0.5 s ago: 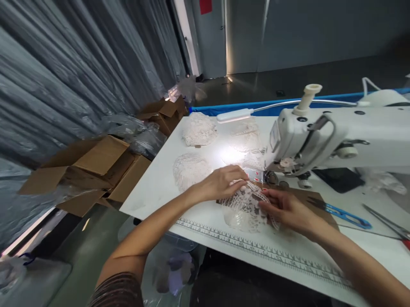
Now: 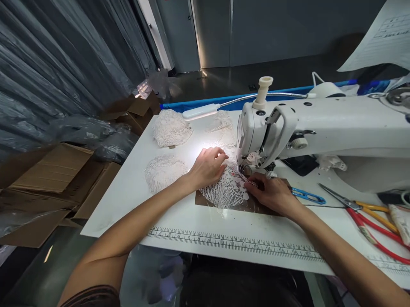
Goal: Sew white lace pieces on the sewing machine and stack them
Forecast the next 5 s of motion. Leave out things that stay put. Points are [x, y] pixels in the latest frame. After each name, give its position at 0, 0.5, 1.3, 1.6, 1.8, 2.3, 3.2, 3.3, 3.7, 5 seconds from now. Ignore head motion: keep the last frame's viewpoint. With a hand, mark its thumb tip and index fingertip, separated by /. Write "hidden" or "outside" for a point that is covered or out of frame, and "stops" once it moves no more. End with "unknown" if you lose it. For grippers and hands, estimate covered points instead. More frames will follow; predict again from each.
white lace piece: [227, 186] [228, 188] [215, 180] [225, 185] [230, 185] [233, 189] [232, 188] [231, 189] [231, 190] [231, 185]
left hand: [225, 166]/[225, 162] [228, 170]/[234, 169] [239, 193]/[242, 189] [235, 192]/[237, 193] [235, 191]/[236, 190] [234, 188]/[236, 191] [234, 189]/[236, 191] [234, 190]/[237, 191] [234, 190]/[238, 191] [235, 192]/[237, 182]
right hand: [246, 184]/[248, 185] [249, 179]/[251, 186] [243, 196]/[239, 196] [250, 187]/[243, 184] [251, 185]/[241, 178] [249, 191]/[237, 181] [255, 190]/[242, 181] [251, 196]/[239, 191] [249, 199]/[237, 195] [249, 200]/[237, 193]

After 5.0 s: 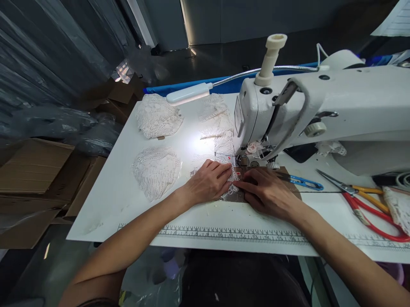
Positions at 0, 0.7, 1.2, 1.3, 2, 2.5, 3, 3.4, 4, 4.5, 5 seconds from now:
white lace piece: [227, 177] [225, 167] [225, 162] [225, 161] [225, 157] [224, 149] [221, 150] [223, 150] [221, 151] [223, 157] [221, 150]
blue thread snips: [303, 182] [303, 182] [303, 182] [303, 182] [303, 182] [303, 182] [303, 182] [300, 179] [294, 177] [286, 179] [256, 170]
left hand: [232, 184]/[233, 173] [232, 175]/[236, 168] [232, 174]/[237, 168] [232, 175]/[237, 168] [233, 174]/[237, 169] [234, 169]/[234, 166] [232, 166]/[233, 157] [230, 170]/[232, 169] [236, 173]/[237, 172] [228, 178]/[230, 183] [235, 170]/[234, 165]
right hand: [246, 191]/[234, 185] [245, 187]/[234, 180] [246, 186]/[235, 180] [245, 186]/[234, 179] [246, 186]/[235, 178] [248, 182]/[234, 172] [250, 179]/[239, 167] [285, 173]/[274, 165] [298, 184]/[292, 176] [286, 185]/[284, 186] [253, 178]/[252, 175]

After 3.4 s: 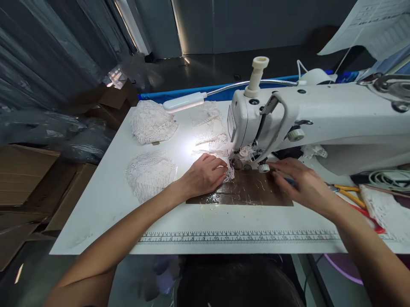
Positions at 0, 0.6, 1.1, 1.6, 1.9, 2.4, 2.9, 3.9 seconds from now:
white lace piece: [218, 155] [216, 155] [218, 161] [216, 155] [214, 150] [214, 149] [213, 148] [216, 154]
blue thread snips: [290, 181] [285, 180] [277, 181] [250, 174] [242, 168] [235, 167] [233, 166] hidden
left hand: [225, 174]/[227, 173] [231, 176]/[232, 176] [223, 182]/[225, 187] [230, 174]/[229, 169] [230, 171]/[228, 159] [227, 170]/[226, 155] [226, 169]/[225, 154] [229, 176]/[230, 174]
right hand: [276, 176]/[266, 168] [288, 186]/[282, 178] [277, 187]/[275, 187] [246, 180]/[246, 178] [239, 175]/[246, 174] [234, 171]/[240, 173] [232, 171]/[237, 169] [254, 171]/[250, 172]

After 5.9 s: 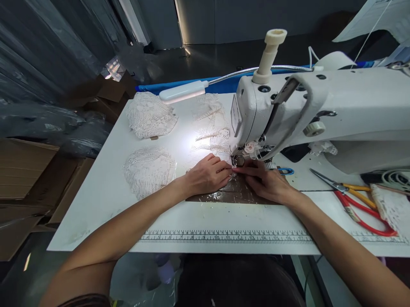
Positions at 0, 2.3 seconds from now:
white lace piece: [218, 154] [213, 143]
blue thread snips: [281, 171] [268, 161]
left hand: [230, 177]/[229, 175] [229, 178]/[229, 165]
right hand: [247, 176]/[233, 169] [255, 164]/[249, 169]

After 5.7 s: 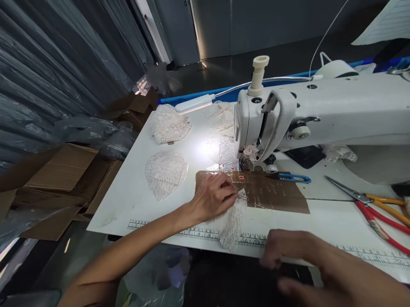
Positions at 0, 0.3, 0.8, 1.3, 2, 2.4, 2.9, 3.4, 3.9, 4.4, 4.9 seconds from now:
white lace piece: [231, 218] [243, 229] [219, 193] [219, 195] [220, 197] [217, 195] [218, 183] [226, 179] [228, 179] [231, 181] [232, 183]
left hand: [239, 198]/[237, 195] [251, 220]/[249, 227] [214, 176]/[212, 177] [234, 190]/[238, 188] [229, 186]/[233, 180] [232, 175]/[229, 178] [238, 172]/[233, 161] [230, 199]/[231, 193] [230, 184]/[229, 183] [232, 190]/[235, 192] [233, 192]/[237, 191]

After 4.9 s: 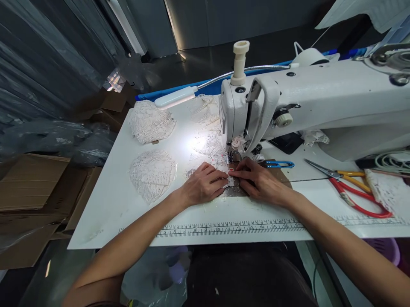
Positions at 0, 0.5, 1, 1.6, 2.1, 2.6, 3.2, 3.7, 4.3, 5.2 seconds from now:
white lace piece: [223, 177] [222, 176] [221, 175] [223, 175] [224, 176] [219, 164] [218, 162] [219, 163] [219, 163] [216, 158]
left hand: [225, 185]/[228, 184] [229, 189]/[228, 182] [228, 188]/[225, 175] [227, 187]/[226, 174] [227, 184]/[228, 171] [224, 170]/[228, 164] [224, 170]/[229, 165] [225, 171]/[227, 166] [224, 171]/[228, 164] [224, 186]/[226, 180]
right hand: [241, 181]/[227, 174] [243, 186]/[229, 184] [244, 187]/[229, 185] [242, 186]/[229, 184] [242, 185]/[229, 184] [241, 181]/[227, 176] stops

